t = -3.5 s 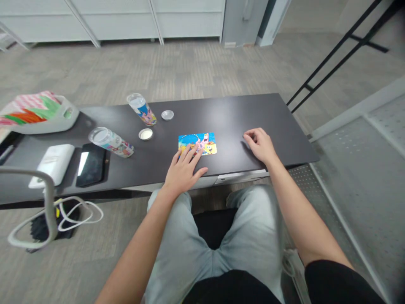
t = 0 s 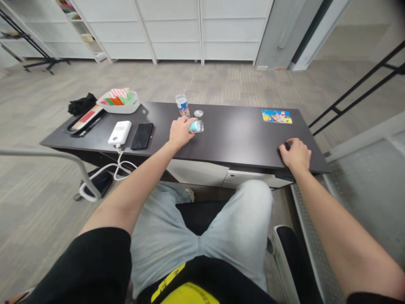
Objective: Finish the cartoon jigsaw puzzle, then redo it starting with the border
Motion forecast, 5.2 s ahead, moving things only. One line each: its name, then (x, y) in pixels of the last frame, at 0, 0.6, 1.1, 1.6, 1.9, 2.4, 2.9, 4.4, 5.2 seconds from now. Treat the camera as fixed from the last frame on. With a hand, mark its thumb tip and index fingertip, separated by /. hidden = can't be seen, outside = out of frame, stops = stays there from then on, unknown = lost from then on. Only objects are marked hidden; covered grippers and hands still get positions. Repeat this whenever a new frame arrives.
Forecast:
clear puzzle tube with teal and white label: (194, 127) (207, 126) (205, 118) (194, 110) (187, 128) (166, 117) (187, 122) (199, 111) (162, 115)
left hand: (191, 134)/(196, 121) (207, 123)/(208, 126) (206, 120)/(207, 125) (196, 119)/(200, 107) (193, 129)/(187, 118) (180, 122)/(165, 110) (187, 124)/(191, 114) (197, 114)/(202, 113) (176, 118)/(160, 112)

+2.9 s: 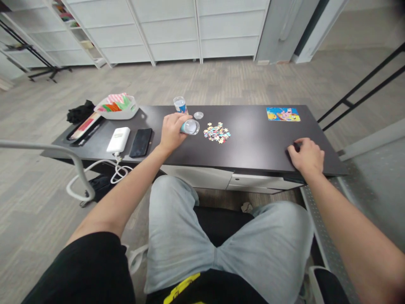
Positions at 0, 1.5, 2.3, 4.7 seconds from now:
clear puzzle tube with teal and white label: (187, 126) (199, 113) (160, 119) hidden
left hand: (187, 128)/(190, 117) (197, 116)/(202, 115) (175, 122)/(158, 116) unknown

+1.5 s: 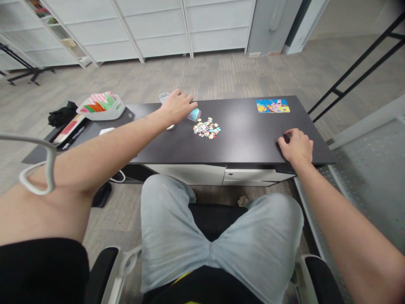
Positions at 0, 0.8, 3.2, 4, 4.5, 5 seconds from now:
clear puzzle tube with teal and white label: (187, 110) (146, 118) hidden (144, 121) stops
pile of loose puzzle pieces: (207, 128) (207, 128) (207, 128) (207, 128) (216, 126) (216, 125)
left hand: (186, 113)/(190, 112) (161, 120)/(143, 116) unknown
right hand: (281, 139)/(284, 136) (282, 139)/(286, 137) (283, 138)/(287, 137) (283, 139)/(286, 137) (282, 139)/(286, 138) (220, 133)/(220, 129)

